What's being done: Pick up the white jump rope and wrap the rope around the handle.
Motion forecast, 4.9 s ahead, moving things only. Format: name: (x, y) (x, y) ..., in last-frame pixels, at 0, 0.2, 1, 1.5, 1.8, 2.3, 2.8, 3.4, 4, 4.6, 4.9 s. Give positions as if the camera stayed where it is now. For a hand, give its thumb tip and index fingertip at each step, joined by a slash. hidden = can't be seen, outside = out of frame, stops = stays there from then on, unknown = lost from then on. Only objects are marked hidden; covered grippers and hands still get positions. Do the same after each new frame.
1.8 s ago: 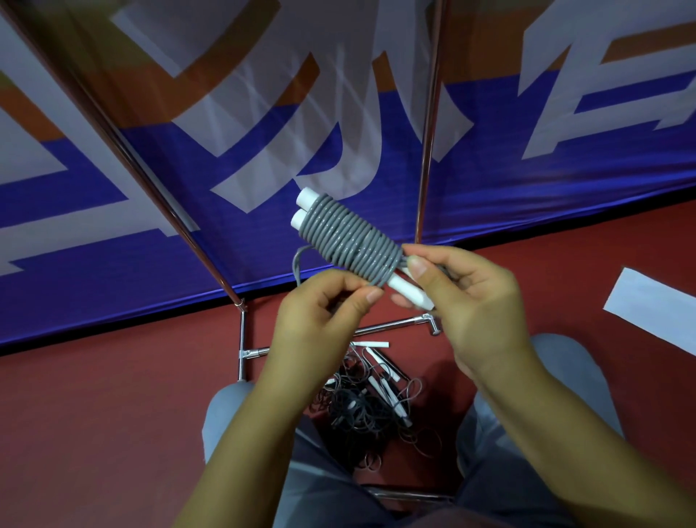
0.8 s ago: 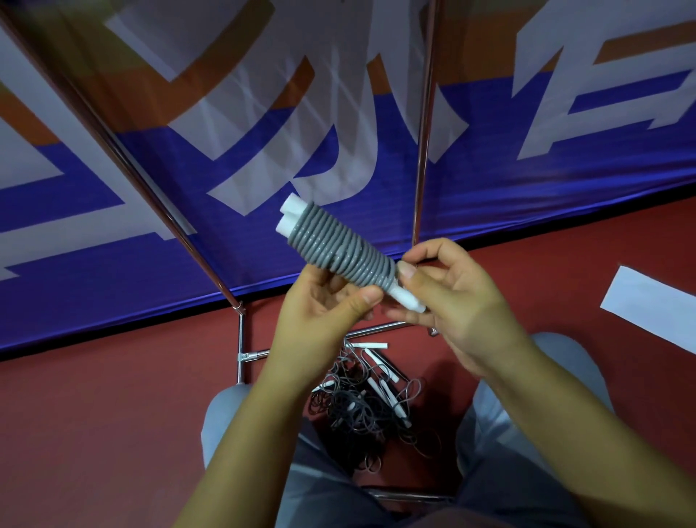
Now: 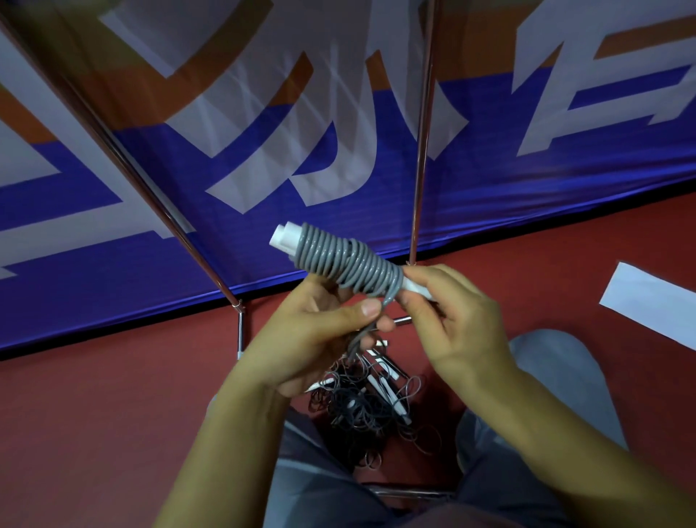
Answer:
white-handled jump rope with coiled grey cord: (348, 262) (359, 250) (366, 229) (353, 219) (349, 222) (342, 201) (343, 211) (324, 218) (334, 221) (344, 227) (366, 208)
left hand: (383, 313)/(380, 281) (382, 321)/(393, 303) (377, 300)/(369, 299) (376, 280)/(355, 290) (376, 272)/(362, 270) (358, 252)/(358, 263) (367, 280)/(376, 266) (365, 265)/(363, 234) (383, 263)/(343, 247) (364, 263)/(358, 267) (373, 296)/(394, 307)
right hand: (405, 285)/(391, 265) (409, 280)/(393, 260) (405, 257)/(405, 228) (397, 251)/(392, 225) (394, 255)/(387, 229) (392, 234)/(399, 231) (399, 244)/(390, 241) (383, 247)/(374, 244) (363, 295)/(366, 235) (392, 262)/(391, 234) (413, 235)/(408, 220)

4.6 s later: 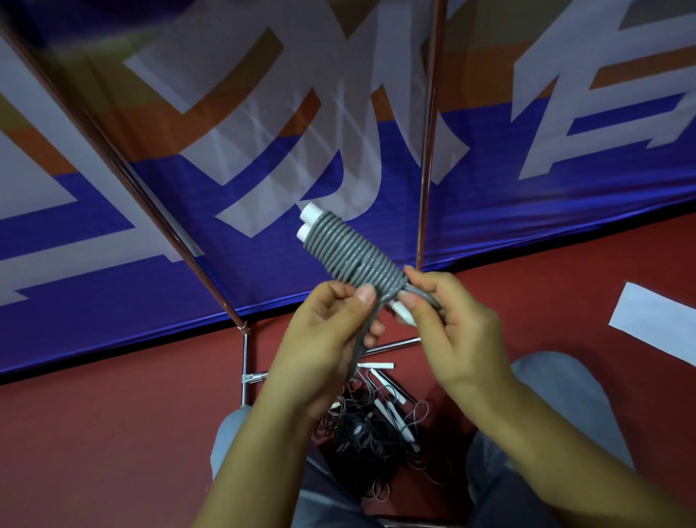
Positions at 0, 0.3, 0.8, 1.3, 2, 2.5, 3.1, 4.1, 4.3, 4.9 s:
white-handled jump rope with coiled grey cord: (355, 259) (375, 241) (383, 216) (397, 169) (412, 170) (415, 167) (407, 183) (401, 188) (388, 194) (381, 179)
left hand: (374, 296)/(368, 298) (384, 328)/(404, 339) (382, 305)/(385, 293) (375, 278)/(397, 306) (371, 308)/(381, 289) (385, 330)/(391, 317) (322, 262)/(294, 255) (384, 290)/(359, 252) (378, 283)/(361, 255) (311, 248)/(316, 225)
right hand: (401, 294)/(400, 265) (421, 266)/(417, 252) (429, 241)/(417, 221) (447, 195)/(436, 169) (459, 197)/(452, 174) (460, 196)/(454, 172) (452, 214)/(446, 193) (447, 214)/(440, 193) (437, 221)/(428, 200) (440, 218)/(425, 193)

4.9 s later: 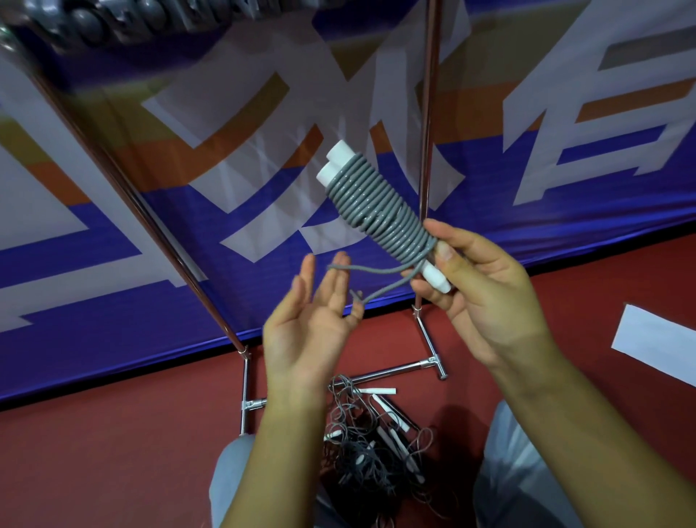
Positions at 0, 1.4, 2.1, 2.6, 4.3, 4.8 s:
white-handled jump rope with coiled grey cord: (381, 212) (408, 215) (383, 272) (344, 384) (401, 364) (368, 308)
left hand: (315, 276)/(320, 253) (364, 336)/(368, 339) (365, 343)/(360, 324) (351, 266)/(354, 284) (389, 288)/(410, 306) (445, 354)/(456, 340)
right hand: (436, 250)/(421, 228) (456, 239)/(447, 219) (449, 277)/(425, 285) (408, 361)/(394, 362) (378, 331)/(400, 330) (434, 265)/(444, 277)

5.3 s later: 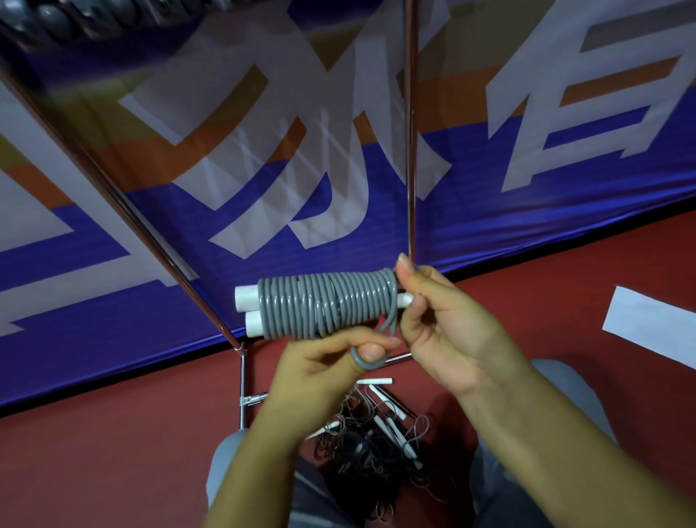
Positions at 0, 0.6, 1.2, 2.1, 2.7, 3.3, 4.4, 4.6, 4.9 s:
white-handled jump rope with coiled grey cord: (326, 304) (349, 420) (354, 340) (403, 322) (395, 335) (413, 330) (415, 316) (415, 317) (402, 334)
left hand: (394, 356)/(400, 345) (391, 331)/(386, 329) (328, 282)/(350, 300) (367, 267)/(377, 276) (357, 294)/(343, 262) (376, 289)/(372, 268) (365, 275)/(384, 276) (367, 283)/(376, 275) (356, 278)/(370, 255)
right hand: (402, 265)/(405, 274) (384, 366)/(380, 335) (363, 318)/(363, 278) (388, 283)/(387, 246) (360, 305)/(360, 287) (393, 274)/(381, 267) (386, 252)/(381, 240) (377, 263)/(373, 247) (369, 289)/(362, 265)

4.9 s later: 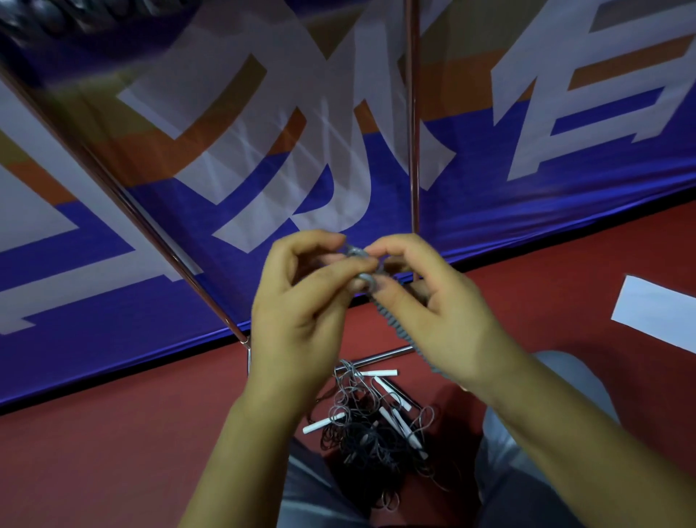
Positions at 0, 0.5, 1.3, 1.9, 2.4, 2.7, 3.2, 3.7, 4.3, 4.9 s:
white-handled jump rope with coiled grey cord: (400, 327) (400, 328) (412, 326) (408, 315) (399, 314) (412, 354) (425, 376) (433, 388) (404, 370) (400, 348)
left hand: (353, 271)/(366, 248) (353, 303)/(355, 267) (377, 305)/(362, 269) (380, 309)/(346, 292) (377, 269)/(356, 277) (367, 311)/(360, 288) (372, 336)/(347, 297) (363, 340)/(326, 299) (343, 279)/(328, 291) (369, 281)/(368, 261)
right hand: (366, 282)/(359, 258) (353, 313)/(353, 299) (369, 298)/(369, 288) (372, 327)/(368, 300) (361, 311)/(369, 291) (365, 320)/(379, 306) (368, 333)/(371, 314) (364, 343)/(375, 325) (361, 306)/(360, 289) (362, 302)/(370, 282)

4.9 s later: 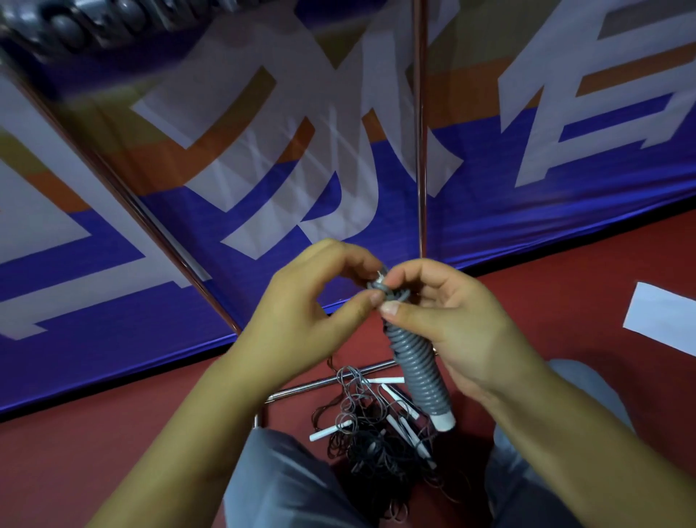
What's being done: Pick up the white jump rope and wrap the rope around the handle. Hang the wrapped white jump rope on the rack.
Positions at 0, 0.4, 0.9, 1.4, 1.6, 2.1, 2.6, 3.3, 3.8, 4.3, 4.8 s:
white-handled jump rope with coiled grey cord: (414, 358) (438, 328) (403, 310) (389, 267) (322, 212) (171, 142) (94, 127) (90, 130) (98, 130) hidden hidden
left hand: (382, 291)/(381, 271) (375, 263)/(389, 248) (346, 212)/(351, 217) (312, 173)/(318, 180) (246, 122)/(248, 132) (88, 52)/(79, 65) outside/(13, 42) (1, 33)/(19, 39) (68, 94)/(55, 85) (343, 355)/(331, 340) (375, 403)/(366, 395)
right hand: (375, 312)/(384, 292) (378, 283)/(381, 264) (355, 252)/(354, 215) (331, 211)/(334, 199) (270, 154)/(277, 143) (105, 76)/(104, 57) (11, 44)/(19, 54) (31, 52)/(34, 60) (62, 83)/(64, 75) (359, 347)/(360, 330) (407, 411)/(413, 403)

